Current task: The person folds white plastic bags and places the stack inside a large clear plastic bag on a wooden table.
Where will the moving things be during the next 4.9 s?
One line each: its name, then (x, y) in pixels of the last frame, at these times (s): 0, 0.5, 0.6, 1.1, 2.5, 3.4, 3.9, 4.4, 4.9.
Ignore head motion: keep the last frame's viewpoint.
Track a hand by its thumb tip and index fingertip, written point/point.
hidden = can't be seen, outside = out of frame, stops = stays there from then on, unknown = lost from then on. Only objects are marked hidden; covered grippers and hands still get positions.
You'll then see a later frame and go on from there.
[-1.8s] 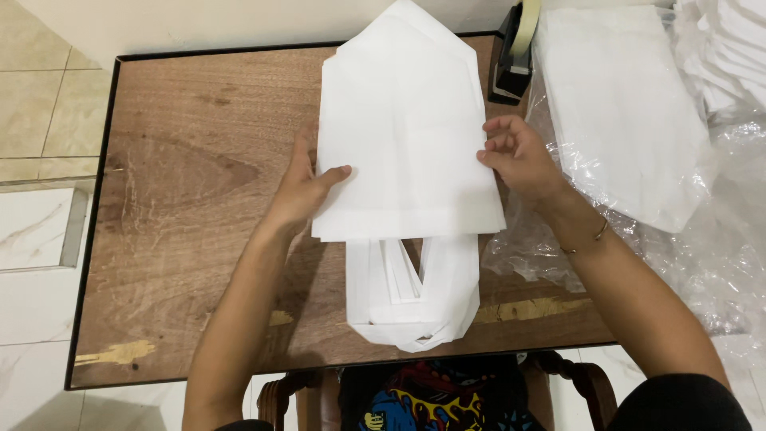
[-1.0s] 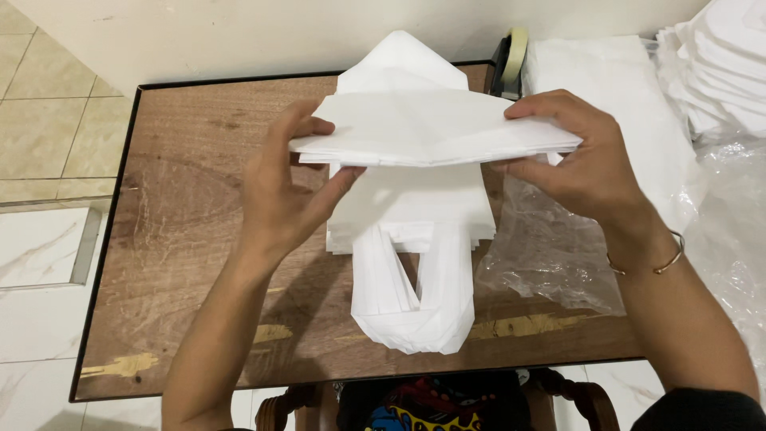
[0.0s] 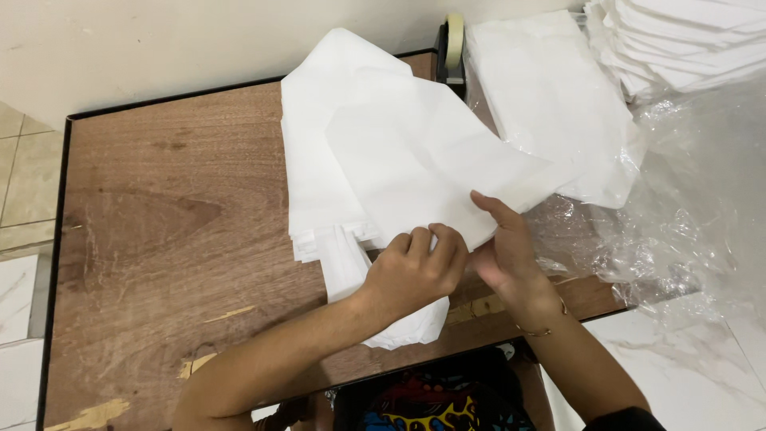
bunch of flat white bags: (433, 162) (431, 164) (470, 161) (734, 259) hidden (551, 111) (556, 130) (551, 120) (551, 118)
large clear plastic bag: (565, 156) (565, 156) (565, 156) (528, 152) (561, 143) (557, 141) (552, 154) (548, 145) (548, 143)
left hand: (442, 236)/(446, 237) (453, 258)/(462, 250) (474, 278)/(492, 279) (528, 284)/(574, 281) (592, 216)/(585, 219) (556, 244)/(558, 235) (498, 233)/(518, 221) (479, 239)/(508, 224) (484, 240)/(510, 221)
right hand: (475, 190)/(469, 183) (474, 216)/(480, 202) (517, 223)/(522, 207) (733, 406)/(735, 398) unknown

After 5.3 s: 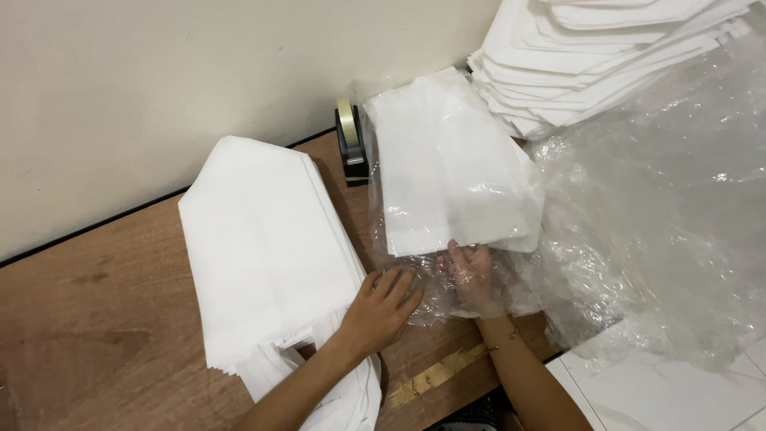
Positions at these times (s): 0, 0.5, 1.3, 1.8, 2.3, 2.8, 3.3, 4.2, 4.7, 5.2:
bunch of flat white bags: (452, 177) (447, 181) (453, 179) (449, 191) (445, 205) (448, 204) (444, 209) (450, 214) (447, 210) (452, 216)
large clear plastic bag: (455, 201) (447, 210) (454, 232) (454, 229) (447, 235) (450, 238) (448, 242) (452, 250) (451, 235) (458, 238)
left hand: (404, 307)/(421, 290) (407, 308)/(415, 293) (403, 293)/(412, 282) (389, 305)/(395, 295) (389, 325)/(400, 313) (389, 344)/(402, 330) (416, 328)/(417, 318) (432, 388)/(435, 349) (385, 208)/(364, 183) (386, 188)/(364, 178)
right hand: (453, 243)/(463, 242) (452, 240)/(459, 241) (451, 243)/(464, 236) (444, 254)/(442, 254) (459, 265)/(428, 290) (454, 268)/(440, 274) (433, 287)/(440, 298) (435, 213)/(443, 183) (430, 209)/(445, 186) outside/(419, 406)

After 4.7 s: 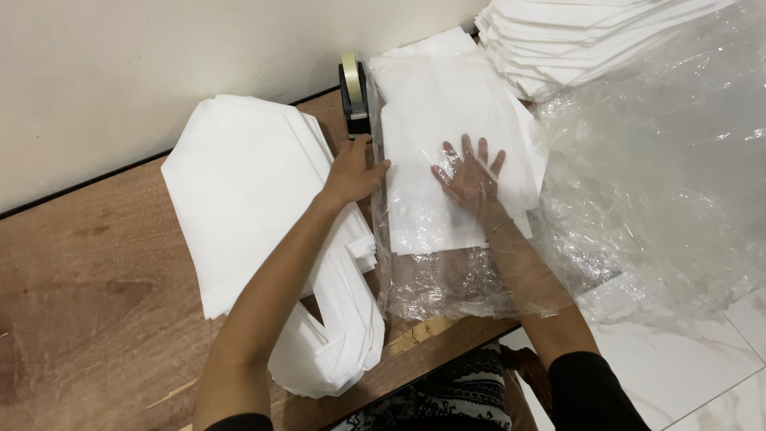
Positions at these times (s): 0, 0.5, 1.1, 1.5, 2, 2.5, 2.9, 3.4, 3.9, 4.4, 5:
left hand: (389, 159)/(368, 136) (391, 136)/(368, 131) (380, 120)/(359, 97) (372, 121)/(357, 110) (352, 129)/(339, 111) (388, 63)/(378, 53) (381, 71)/(379, 60) (391, 65)/(381, 44) (418, 127)/(409, 91) (441, 286)/(469, 268) (472, 290)/(469, 288)
right hand: (433, 166)/(449, 144) (448, 369)/(421, 347) (486, 114)/(501, 102) (503, 106)/(517, 99) (516, 120)/(523, 107) (507, 63)/(521, 67) (528, 51)/(526, 56) (538, 57)/(536, 48) (475, 116)/(487, 99) (483, 260)/(477, 239) (440, 255)/(421, 234)

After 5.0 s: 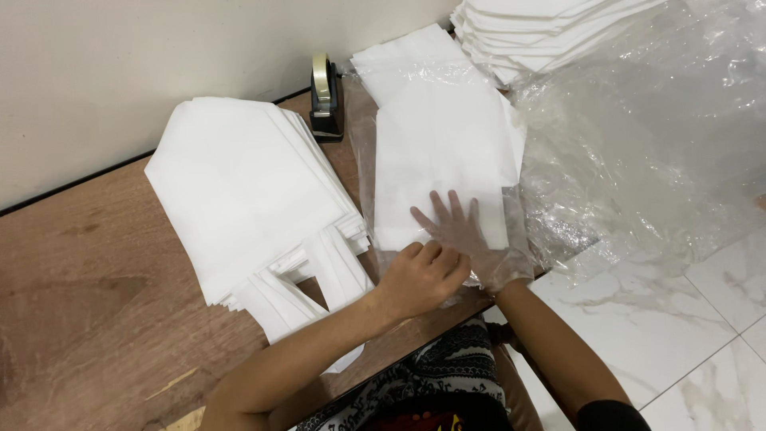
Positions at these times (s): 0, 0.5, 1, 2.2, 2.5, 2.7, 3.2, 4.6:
bunch of flat white bags: (239, 194) (239, 194) (239, 194) (237, 193) (229, 188) (237, 179) (307, 193) (536, 353)
large clear plastic bag: (438, 177) (439, 179) (438, 176) (428, 179) (428, 179) (428, 179) (428, 179) (450, 155)
left hand: (464, 262)/(460, 260) (438, 256)/(446, 245) (448, 257)/(455, 247) (203, 278)/(189, 265) (195, 274)/(158, 237) (190, 250)/(159, 230) (322, 272)/(310, 251) (439, 153)/(429, 161)
right hand: (431, 241)/(412, 221) (423, 217)/(423, 183) (422, 220)/(425, 185) (314, 216)/(317, 193) (302, 166)/(299, 156) (303, 186)/(296, 143) (382, 173)/(357, 183) outside

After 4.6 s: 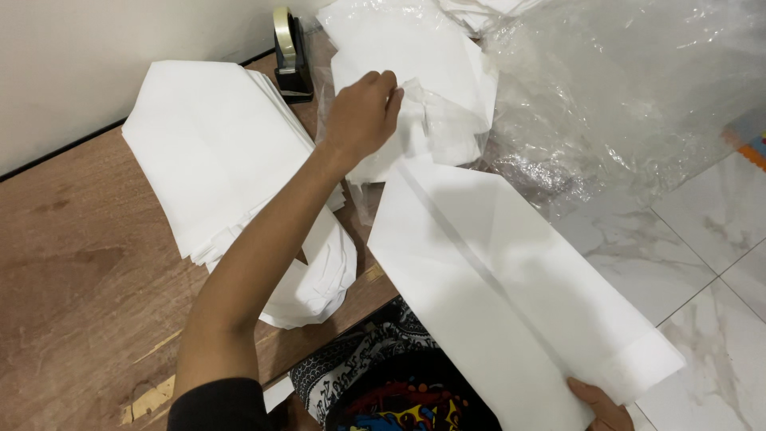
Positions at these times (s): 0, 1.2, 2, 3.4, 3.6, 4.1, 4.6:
bunch of flat white bags: (509, 293) (401, 117) (404, 121) (399, 107) (399, 109) (405, 115) (408, 106)
large clear plastic bag: (409, 96) (398, 117) stops
left hand: (398, 94)/(389, 105) (428, 201)/(424, 202) (427, 209)/(424, 210) (394, 224)/(395, 206) (394, 222)/(397, 205) (390, 225)/(404, 208) (390, 228)/(401, 215)
right hand: (570, 380)/(577, 372) (414, 165)/(418, 153) (425, 216)/(433, 222) (437, 207)/(444, 151) (430, 204)/(430, 160) (432, 160)/(465, 134) (456, 144)/(472, 133)

